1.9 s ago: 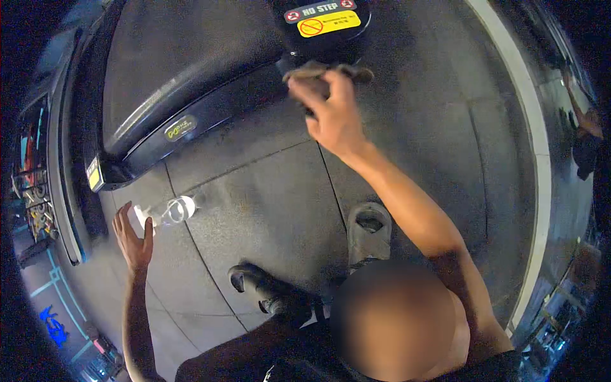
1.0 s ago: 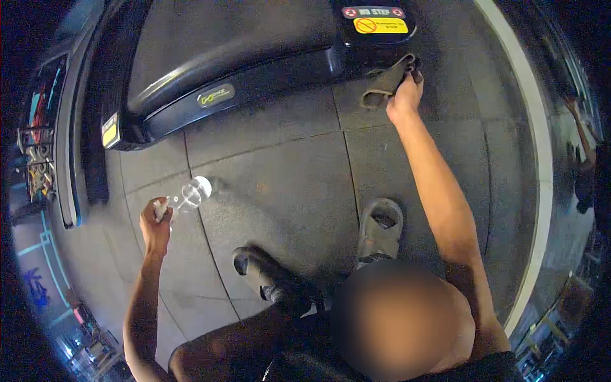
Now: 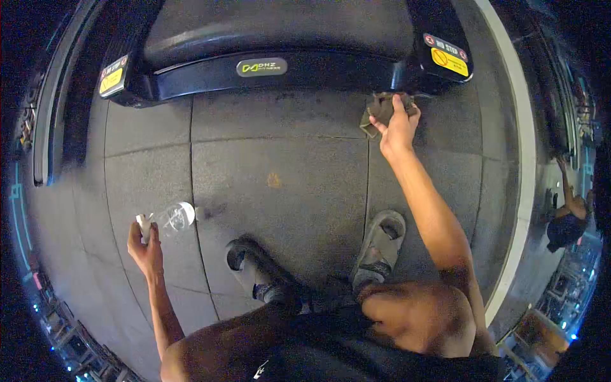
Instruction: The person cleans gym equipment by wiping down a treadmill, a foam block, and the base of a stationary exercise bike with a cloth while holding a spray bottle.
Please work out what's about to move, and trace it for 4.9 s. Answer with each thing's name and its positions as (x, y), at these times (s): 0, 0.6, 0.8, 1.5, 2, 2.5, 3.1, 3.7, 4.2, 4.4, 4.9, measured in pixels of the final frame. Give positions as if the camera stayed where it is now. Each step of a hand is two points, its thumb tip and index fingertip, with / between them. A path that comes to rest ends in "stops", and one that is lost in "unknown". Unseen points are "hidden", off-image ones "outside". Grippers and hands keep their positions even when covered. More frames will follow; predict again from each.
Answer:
brown cleaning cloth: (384, 111) (244, 141) (225, 194) (372, 89) (237, 115) (218, 148) (178, 100) (341, 118) (208, 118) (202, 89) (293, 80)
left hand: (151, 225)/(146, 220) (147, 215)/(121, 211) (212, 226)/(186, 178) (264, 217)/(267, 195) (234, 191)/(242, 183) (198, 149)/(211, 142) (159, 99)/(160, 110) (334, 100)/(326, 99) (180, 108)/(194, 111) (179, 81)/(177, 84) (297, 70)/(276, 84)
right hand: (397, 95)/(403, 98) (251, 144)/(255, 119) (237, 207)/(226, 174) (372, 109)/(369, 84) (264, 130)/(235, 122) (281, 169)/(287, 118) (374, 233)/(375, 225) (366, 238)/(365, 232) stops

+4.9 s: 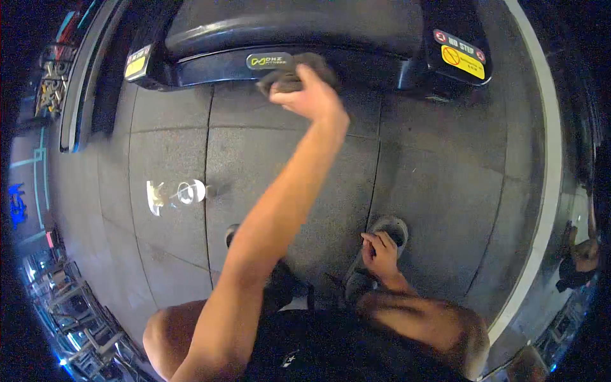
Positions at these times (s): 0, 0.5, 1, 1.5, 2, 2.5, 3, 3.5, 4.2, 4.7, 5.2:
brown cleaning cloth: (298, 74) (373, 135) (304, 90) (460, 134) (439, 162) (365, 103) (449, 117) (300, 147) (144, 85) (136, 83) (149, 96)
left hand: (300, 65)/(282, 78) (334, 119)/(343, 117) (283, 91)/(295, 81) (451, 116)/(460, 122) (443, 132)/(440, 147) (180, 126)/(176, 105) (153, 192)/(148, 181) (205, 201)/(176, 140) (125, 88)/(134, 104) (127, 80)/(129, 88) (144, 89)/(142, 103)
right hand: (366, 243)/(364, 234) (366, 245)/(365, 236) (369, 241)/(367, 235) (395, 235)/(391, 232) (450, 156)/(453, 143) (390, 101)/(383, 96) (466, 116)/(458, 110) (311, 126)/(306, 118) (156, 275)/(182, 185) (324, 230)/(318, 167) (330, 248)/(324, 181)

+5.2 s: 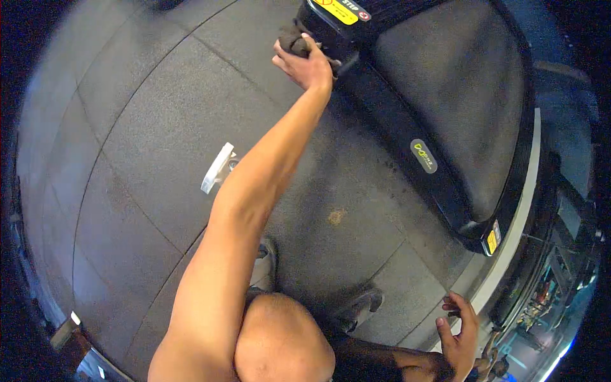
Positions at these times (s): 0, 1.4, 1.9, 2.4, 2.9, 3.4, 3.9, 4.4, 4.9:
brown cleaning cloth: (300, 44) (345, 51) (359, 64) (382, 8) (373, 24) (349, 50) (302, 74) (296, 23) (325, 85)
left hand: (308, 34)/(280, 38) (368, 63)/(384, 42) (347, 82)/(371, 55) outside (369, 33)/(385, 16) (354, 64)/(370, 55) (300, 48)/(294, 43) (311, 10)/(277, 22) (309, 64)/(311, 71)
right hand: (438, 325)/(452, 295) (447, 339)/(467, 313) (449, 351)/(471, 325) (453, 343)/(467, 320) (453, 338)/(466, 313) (457, 345)/(469, 321) (453, 351)/(466, 326) (454, 340)/(468, 314) (451, 341)/(463, 316)

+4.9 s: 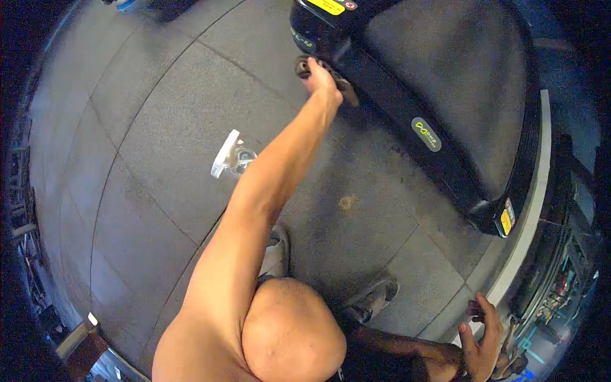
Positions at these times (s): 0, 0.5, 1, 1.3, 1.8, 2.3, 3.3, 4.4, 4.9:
brown cleaning cloth: (327, 76) (385, 132) (455, 268) (471, 291) (420, 151) (387, 108) (338, 39) (328, 39) (339, 79)
left hand: (309, 57)/(312, 64) (369, 106)/(373, 118) (479, 260)/(476, 266) (450, 303)/(457, 262) (238, 161)/(217, 127) (241, 172)/(223, 140) (236, 166)/(225, 151) (248, 156)/(240, 145) (248, 154)/(240, 144)
right hand: (464, 322)/(476, 296) (454, 327)/(468, 298) (436, 318)/(499, 268) (458, 307)/(492, 275) (426, 192)/(418, 145) (389, 132)/(388, 104) (335, 58)/(326, 38) (335, 53)/(321, 38) (334, 94)/(333, 89)

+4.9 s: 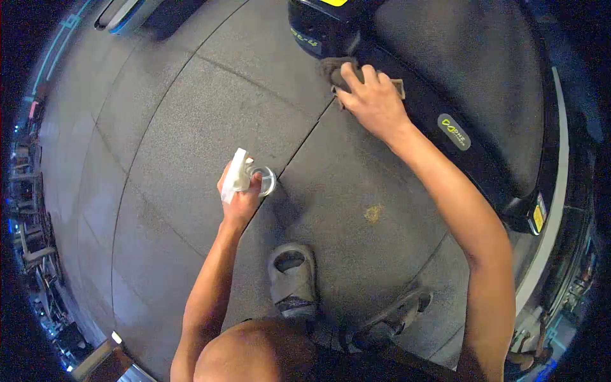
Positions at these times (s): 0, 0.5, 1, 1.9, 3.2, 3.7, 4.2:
brown cleaning cloth: (351, 78) (453, 141) (488, 219) (485, 231) (399, 128) (450, 179) (501, 245)
right hand: (349, 96)/(347, 90) (460, 174)/(453, 137) (483, 247)/(487, 213) (488, 238)/(485, 222) (414, 140)/(401, 125) (462, 189)/(456, 176) (505, 249)/(507, 238)

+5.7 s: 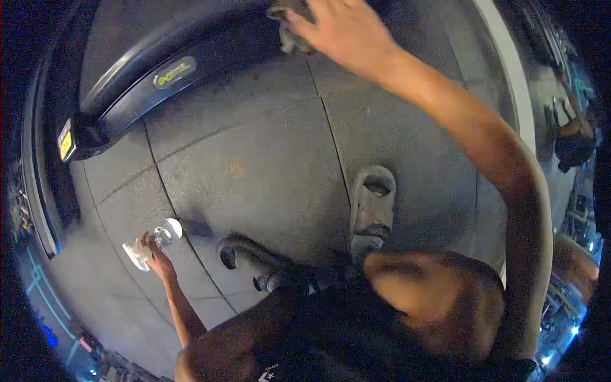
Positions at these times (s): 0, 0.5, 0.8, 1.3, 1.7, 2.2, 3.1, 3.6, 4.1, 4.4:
brown cleaning cloth: (294, 26) (321, 23) (396, 24) (388, 25) (388, 56) (362, 52) (229, 48) (107, 135) (105, 142) hidden
clear spray bottle with white trigger: (157, 241) (154, 242) (156, 243) (155, 243) (155, 243) (156, 243) (157, 242) (157, 243) (152, 334) outside
left hand: (149, 240)/(147, 235) (147, 242)/(145, 236) (146, 241)/(144, 237) (146, 242)/(141, 237) (145, 241)/(144, 237) (148, 241)/(146, 236) (148, 238)/(145, 235) (149, 237)/(149, 234) (144, 328)/(147, 329) outside
right hand: (312, 29)/(297, 18) (334, 39)/(323, 11) (401, 35)/(410, 10) (388, 15)/(405, 12) (388, 53)/(399, 44) (360, 46)/(356, 44) (261, 77)/(221, 47) (123, 139)/(109, 141) (104, 125)/(107, 117) unknown

